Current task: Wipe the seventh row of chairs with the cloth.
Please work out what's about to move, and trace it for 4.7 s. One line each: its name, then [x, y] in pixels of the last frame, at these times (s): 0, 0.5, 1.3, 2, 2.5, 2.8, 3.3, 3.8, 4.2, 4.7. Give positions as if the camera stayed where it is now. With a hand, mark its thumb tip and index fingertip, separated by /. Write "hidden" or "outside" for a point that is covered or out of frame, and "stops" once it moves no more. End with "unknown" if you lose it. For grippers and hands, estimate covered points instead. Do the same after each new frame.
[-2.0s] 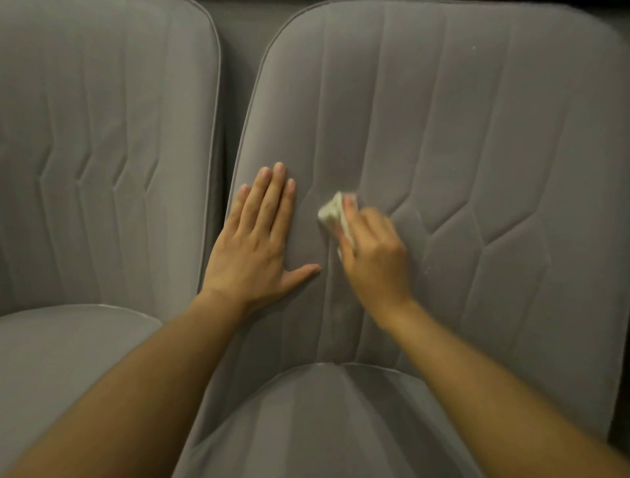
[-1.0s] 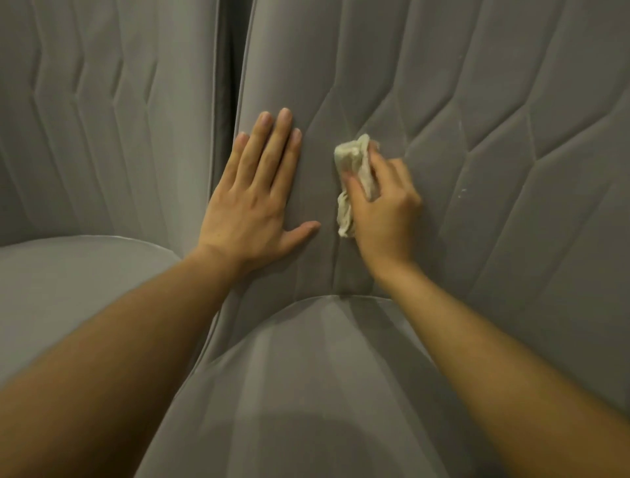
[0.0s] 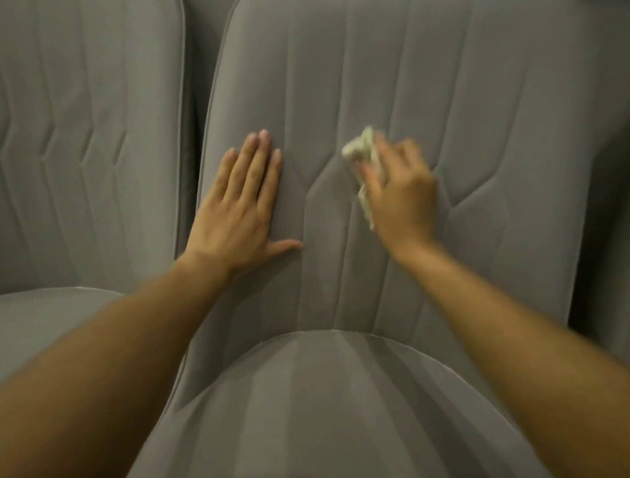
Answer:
small pale cloth: [362, 154] [373, 158] [419, 3] [383, 95] [393, 128] [370, 209] [354, 263] [329, 275] [412, 159] [401, 205]
left hand: [302, 236]/[272, 143] [346, 186]/[323, 72] [347, 176]/[320, 81] [347, 178]/[319, 87] [343, 205]/[315, 120] [334, 236]/[309, 156] [322, 259]/[306, 171] [323, 271]/[311, 177] [326, 269]/[315, 180] [330, 267]/[328, 174]
right hand: [362, 158]/[370, 129] [375, 159]/[382, 139] [429, 3]/outside [393, 99]/[400, 79] [398, 135]/[411, 114] [373, 217]/[384, 195] [364, 275]/[366, 251] [339, 289]/[341, 264] [412, 164]/[426, 142] [400, 219]/[412, 190]

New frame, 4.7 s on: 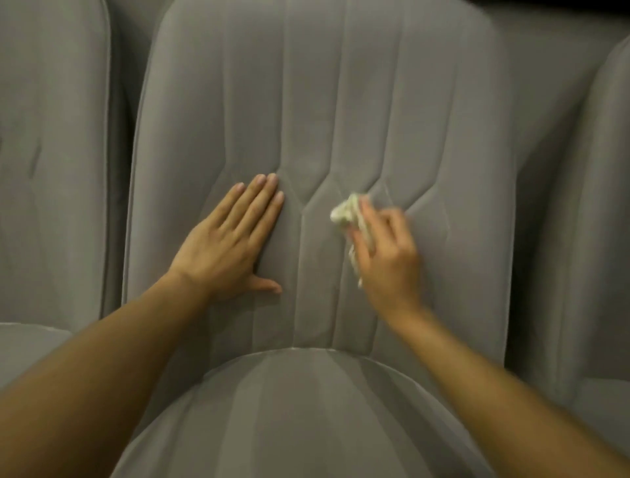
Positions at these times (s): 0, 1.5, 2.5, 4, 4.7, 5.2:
small pale cloth: [348, 216] [404, 22] [426, 70] [430, 130] [381, 231] [380, 243]
left hand: [282, 282]/[275, 186] [365, 174]/[340, 45] [392, 179]/[372, 48] [378, 197]/[361, 85] [352, 244]/[343, 139] [348, 247]/[338, 144]
right hand: [348, 229]/[358, 200] [412, 22]/[418, 6] [438, 81]/[444, 46] [437, 141]/[450, 112] [395, 245]/[398, 218] [393, 257]/[398, 230]

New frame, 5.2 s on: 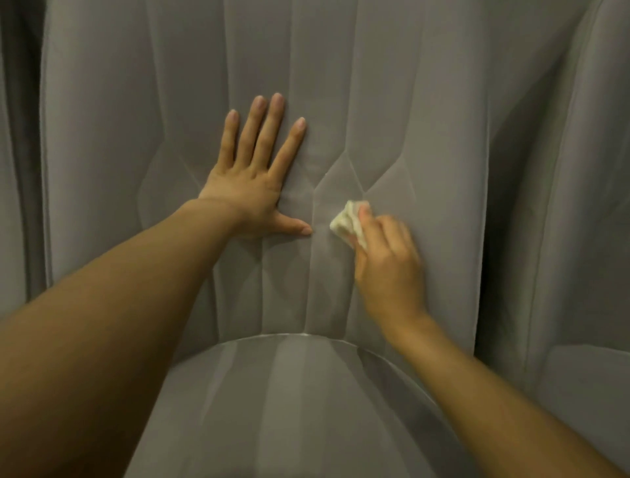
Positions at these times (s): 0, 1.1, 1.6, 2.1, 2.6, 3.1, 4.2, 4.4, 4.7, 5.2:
small pale cloth: [348, 222] [316, 219] [343, 194] [390, 201] [374, 287] [470, 250] [465, 38] [455, 141] [433, 262] [424, 378]
left hand: [314, 228]/[297, 111] [300, 254]/[294, 128] [283, 287]/[278, 164] [289, 283]/[280, 167] [285, 283]/[282, 167] [410, 227]/[404, 75] [463, 187]/[433, 36] [436, 235]/[413, 98] [416, 298]/[393, 172] [399, 369]/[383, 238]
right hand: [362, 236]/[367, 207] [322, 233]/[336, 206] [343, 200]/[362, 174] [392, 211]/[409, 184] [374, 296]/[385, 265] [468, 245]/[477, 215] [471, 41]/[473, 21] [463, 152]/[476, 117] [437, 277]/[453, 243] [418, 382]/[429, 352]

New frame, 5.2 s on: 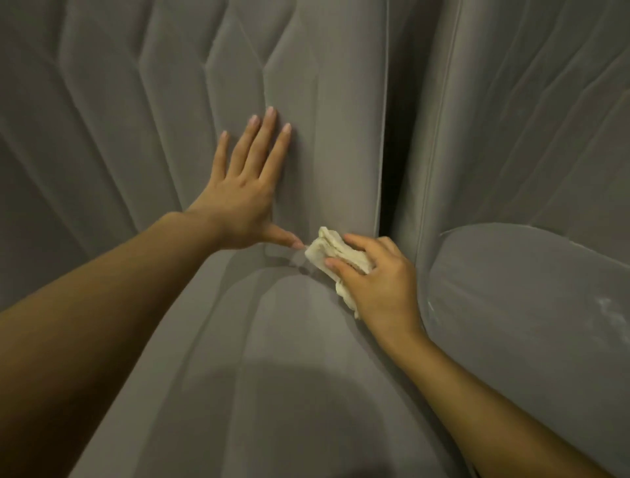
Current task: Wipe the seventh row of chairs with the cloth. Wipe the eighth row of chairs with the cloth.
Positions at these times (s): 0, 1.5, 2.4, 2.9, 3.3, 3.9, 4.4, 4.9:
small pale cloth: [333, 253] outside [608, 286] [602, 275] [579, 274] [537, 234] [486, 254] [491, 228]
left hand: [309, 247]/[286, 120] outside/[567, 274] [596, 386]/[504, 272] [594, 356]/[486, 262] [602, 332]/[497, 246] [588, 338]/[490, 251] [581, 338]/[486, 251] [558, 326]/[453, 264]
right hand: [326, 257]/[339, 232] outside [621, 295]/[611, 277] [612, 282]/[604, 268] [596, 278]/[581, 265] [553, 235]/[539, 221] [498, 253]/[483, 238] [500, 227]/[493, 218]

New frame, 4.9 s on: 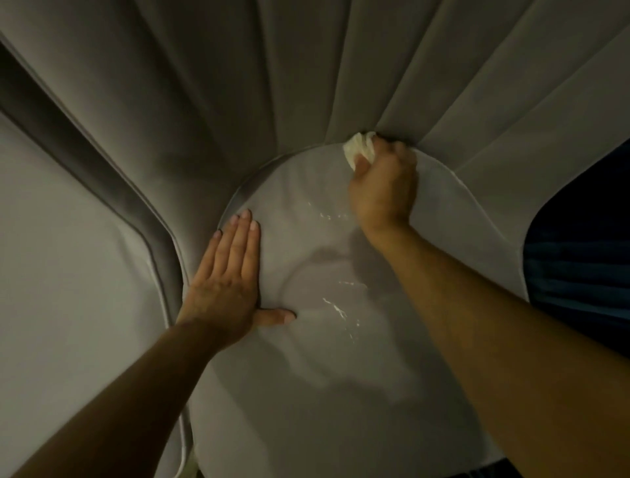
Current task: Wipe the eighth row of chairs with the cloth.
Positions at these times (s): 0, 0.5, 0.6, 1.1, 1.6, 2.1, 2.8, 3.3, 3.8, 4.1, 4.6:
small pale cloth: [359, 149] [340, 239] [390, 199] [378, 279] [512, 259] [376, 295] [354, 317] [380, 278] [389, 273] [316, 317] [269, 346]
left hand: [303, 313]/[251, 217] [302, 351]/[250, 238] [303, 350]/[251, 238] [363, 366]/[331, 238] [366, 367]/[339, 242] [359, 374]/[323, 246] [291, 404]/[252, 282] [291, 400]/[251, 284] [295, 403]/[251, 286] [293, 402]/[249, 288] [269, 402]/[211, 291]
right hand: [365, 153]/[373, 131] [353, 248]/[348, 223] [401, 210]/[402, 181] [388, 290]/[391, 265] [521, 273]/[543, 243] [387, 312]/[389, 281] [374, 308]/[376, 295] [391, 290]/[411, 251] [388, 286]/[401, 257] [317, 335]/[322, 311] [279, 365]/[273, 338]

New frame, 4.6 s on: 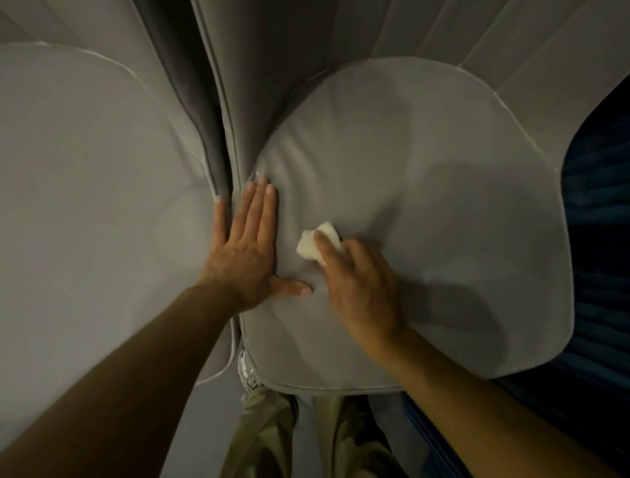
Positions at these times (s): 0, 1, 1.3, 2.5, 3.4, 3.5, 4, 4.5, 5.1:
small pale cloth: [317, 242] [289, 175] [275, 177] [332, 297] [277, 337] [237, 358] [530, 284] [574, 228] [379, 108]
left hand: [320, 285]/[266, 178] [299, 273]/[224, 179] [297, 276]/[221, 183] [306, 385]/[274, 255] [242, 396]/[202, 295] [251, 403]/[201, 296] [346, 399]/[312, 283] [425, 332]/[372, 235] [330, 162]/[281, 68]
right hand: [326, 259]/[320, 236] [283, 182]/[302, 152] [274, 186]/[284, 152] [329, 309]/[347, 283] [262, 352]/[294, 335] [233, 370]/[262, 338] [525, 286]/[562, 270] [575, 227]/[609, 208] [373, 117]/[403, 61]

